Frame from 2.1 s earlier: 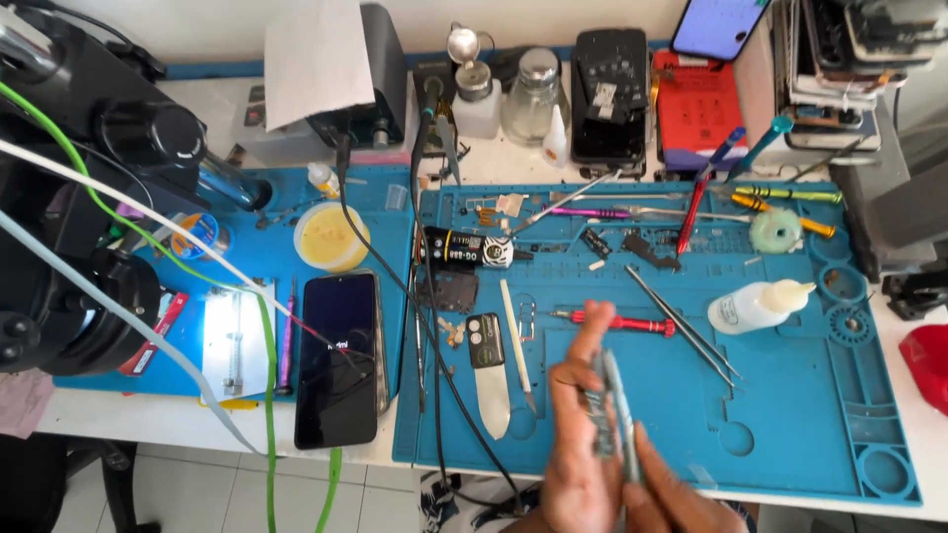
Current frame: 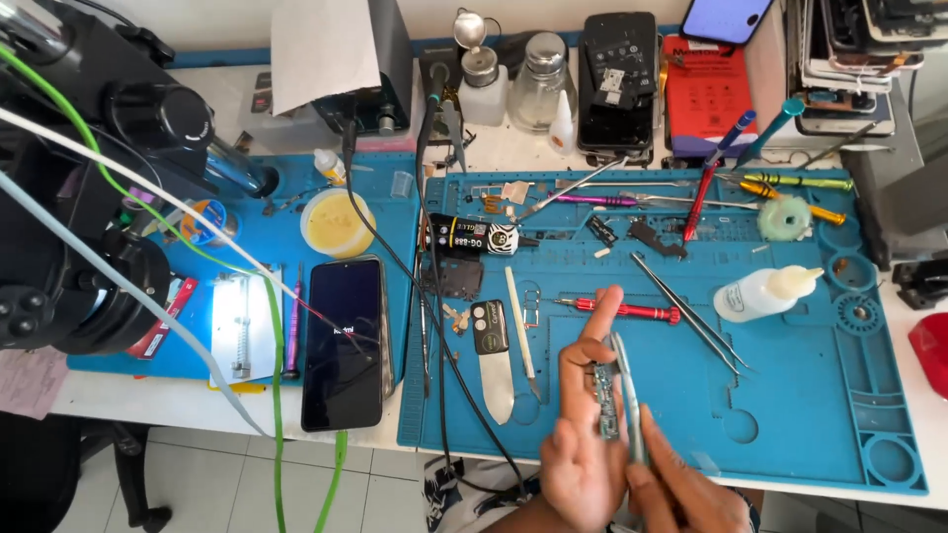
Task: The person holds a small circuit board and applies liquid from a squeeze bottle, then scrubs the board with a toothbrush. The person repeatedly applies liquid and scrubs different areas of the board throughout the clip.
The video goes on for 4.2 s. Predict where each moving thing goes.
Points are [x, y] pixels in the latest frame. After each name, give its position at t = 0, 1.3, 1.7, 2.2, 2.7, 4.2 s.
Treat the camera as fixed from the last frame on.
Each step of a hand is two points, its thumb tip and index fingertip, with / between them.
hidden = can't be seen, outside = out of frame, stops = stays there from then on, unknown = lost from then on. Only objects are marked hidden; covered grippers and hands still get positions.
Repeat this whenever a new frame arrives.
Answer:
small green circuit board: [606, 401] [570, 370] [585, 373] [577, 371] [592, 390] [567, 379]
white and green toothbrush: [628, 397] [622, 376] [604, 406] [640, 410] [719, 380] [640, 393]
left hand: [551, 417]/[607, 355] [491, 310]/[619, 306] [500, 310]/[633, 313] [502, 310]/[618, 306] [513, 323]/[600, 353] [494, 323]/[609, 313]
right hand: [633, 457]/[631, 436] [623, 455]/[627, 402] [630, 453]/[630, 402] [666, 457]/[666, 426] [648, 424]/[638, 397] [643, 449]/[650, 439]

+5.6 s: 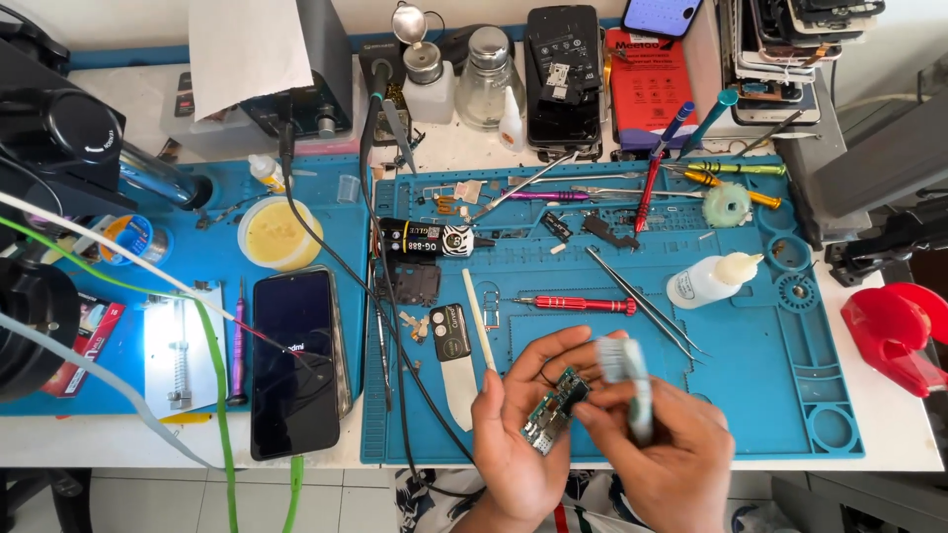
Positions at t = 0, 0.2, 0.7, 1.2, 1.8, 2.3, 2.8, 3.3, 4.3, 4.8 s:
small green circuit board: [554, 410] [548, 415] [559, 419] [574, 429] [513, 378] [522, 371] [518, 382] [540, 374] stops
white and green toothbrush: [638, 389] [609, 374] [608, 387] [640, 405] [641, 348] [620, 348] [596, 400] [553, 421] [575, 423] [589, 400]
white-handled stick tool: [478, 321] [478, 321] [478, 321] [478, 321] [467, 300] [467, 318] stops
left hand: [488, 368]/[589, 334] [492, 389]/[583, 341] [532, 434]/[579, 333] [550, 465]/[589, 337] [440, 338]/[514, 320] [449, 332]/[538, 320] [449, 332]/[546, 327] [459, 329]/[567, 326] [467, 330]/[576, 333] [463, 332]/[574, 318]
right hand: [581, 403]/[595, 406] [564, 402]/[577, 408] [568, 410]/[580, 414] [578, 420]/[593, 428] [652, 407]/[647, 377] [655, 399]/[661, 365] [627, 449]/[625, 417] [602, 453]/[600, 419] [615, 449]/[620, 426] [618, 441]/[620, 405]

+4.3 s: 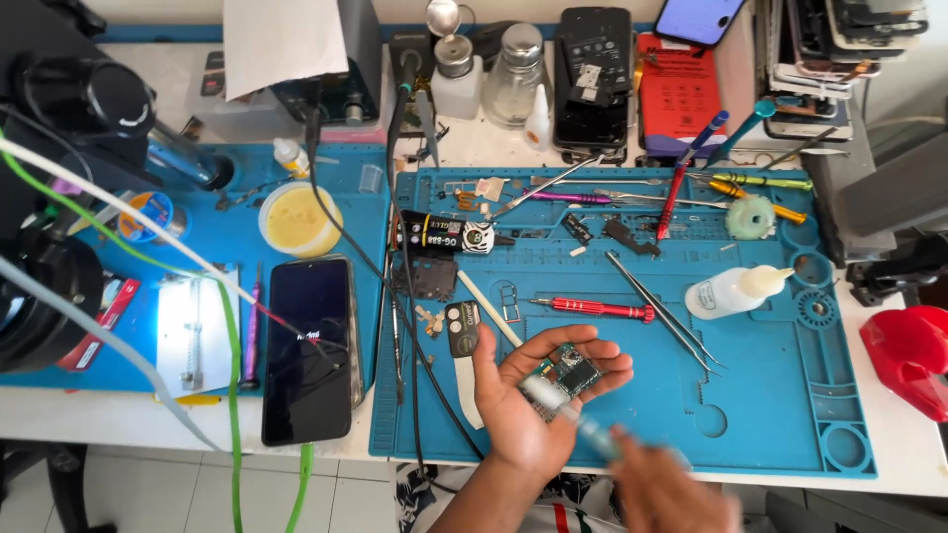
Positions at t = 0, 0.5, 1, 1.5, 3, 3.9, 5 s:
white and green toothbrush: [585, 425] [601, 403] [621, 396] [603, 419] [607, 412] [573, 443] [603, 407]
left hand: [484, 326]/[595, 335] [480, 327]/[593, 320] [481, 328]/[589, 320] [486, 331]/[587, 323] [488, 330]/[585, 318] [496, 325]/[574, 326] [494, 326]/[591, 323]
right hand: [626, 453]/[632, 431] [628, 445]/[633, 409] [635, 452]/[640, 418] [630, 465]/[636, 428] [629, 467]/[637, 431] [618, 484]/[620, 440] [622, 467]/[625, 424]

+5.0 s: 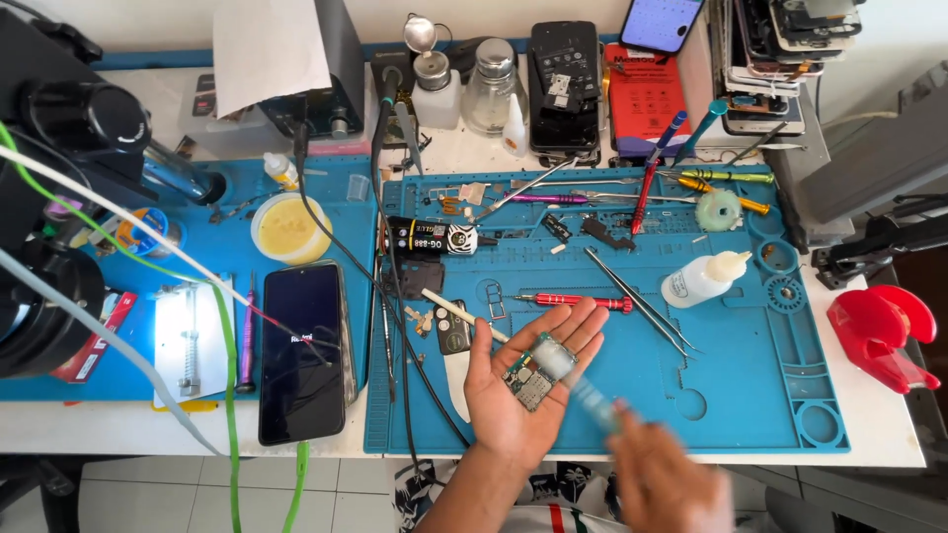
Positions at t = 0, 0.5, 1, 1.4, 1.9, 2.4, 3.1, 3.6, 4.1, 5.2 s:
small green circuit board: [536, 372] [539, 370] [534, 371] [537, 375] [543, 375] [541, 378] [542, 379] [536, 384] [542, 385] [540, 392]
white and green toothbrush: [587, 394] [553, 416] [553, 427] [600, 386] [607, 381] [606, 384] [600, 388] [587, 393] [573, 402] [573, 396]
left hand: [478, 322]/[567, 311] [473, 327]/[562, 307] [471, 327]/[565, 301] [469, 328]/[567, 305] [475, 327]/[573, 309] [469, 331]/[570, 310] [475, 327]/[578, 310] [469, 330]/[574, 314] [471, 333]/[578, 313] [466, 339]/[574, 319]
right hand: [607, 449]/[608, 408] [595, 451]/[597, 415] [591, 460]/[595, 425] [614, 451]/[613, 413] [618, 446]/[613, 408] [619, 449]/[616, 410] [619, 443]/[615, 410] [605, 450]/[607, 411] [604, 427]/[610, 406] [591, 427]/[595, 396]

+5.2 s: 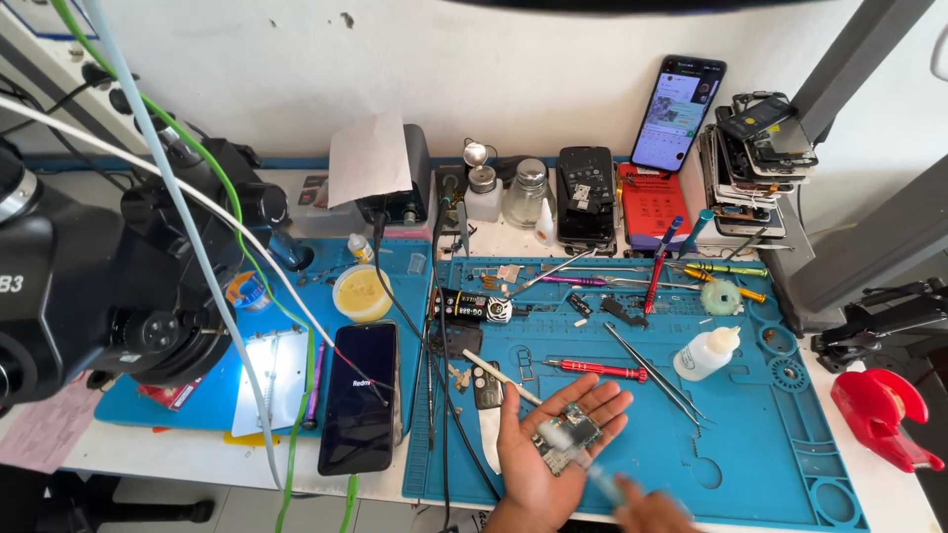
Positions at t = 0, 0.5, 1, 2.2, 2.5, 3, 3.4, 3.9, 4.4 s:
white and green toothbrush: [595, 472] hidden hidden [579, 491] [612, 461] [632, 461] [619, 467] [533, 456] [642, 395]
left hand: [505, 384]/[596, 375] [501, 387]/[594, 375] [495, 390]/[589, 377] [504, 386]/[593, 374] [508, 382]/[598, 374] [505, 382]/[592, 375] [520, 379]/[599, 379] [523, 381]/[598, 384] [510, 389]/[592, 381]

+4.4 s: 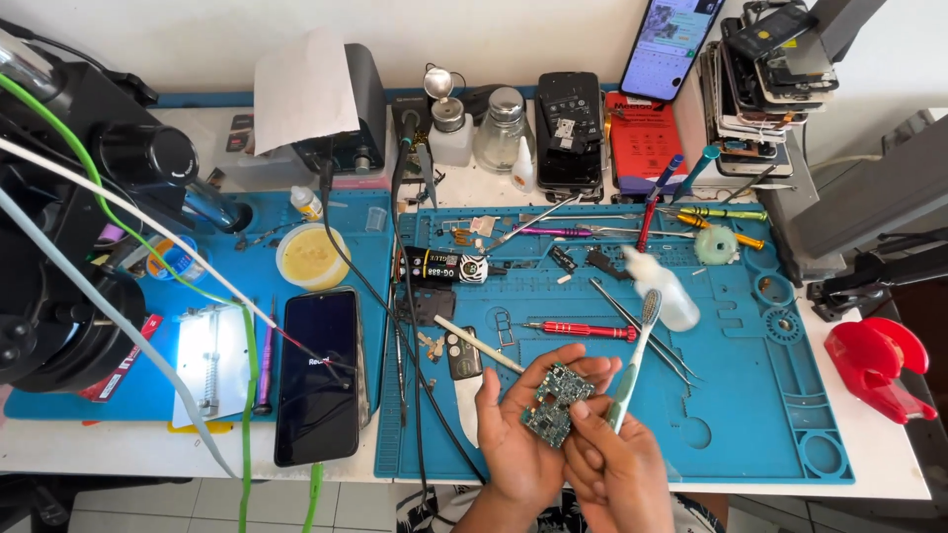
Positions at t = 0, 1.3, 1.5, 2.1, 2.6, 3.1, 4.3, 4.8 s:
white and green toothbrush: [634, 363] [609, 249] [716, 213] [752, 181] [742, 191] [748, 191] [618, 407] [619, 413]
translucent squeeze bottle: [662, 292] [630, 277] [691, 263] [706, 227] [697, 232] stops
left hand: [488, 368]/[581, 355] [488, 361]/[569, 373] [491, 361]/[570, 377] [489, 362]/[569, 375] [485, 364]/[572, 375] [484, 362]/[579, 365] [500, 344]/[599, 322] [491, 346]/[591, 325]
right hand: [580, 407]/[582, 423] [621, 295]/[634, 256] [677, 274]/[693, 246] [694, 231]/[724, 225] [685, 239]/[715, 214] [703, 236]/[731, 209] [632, 474]/[627, 437] [638, 464]/[640, 424]

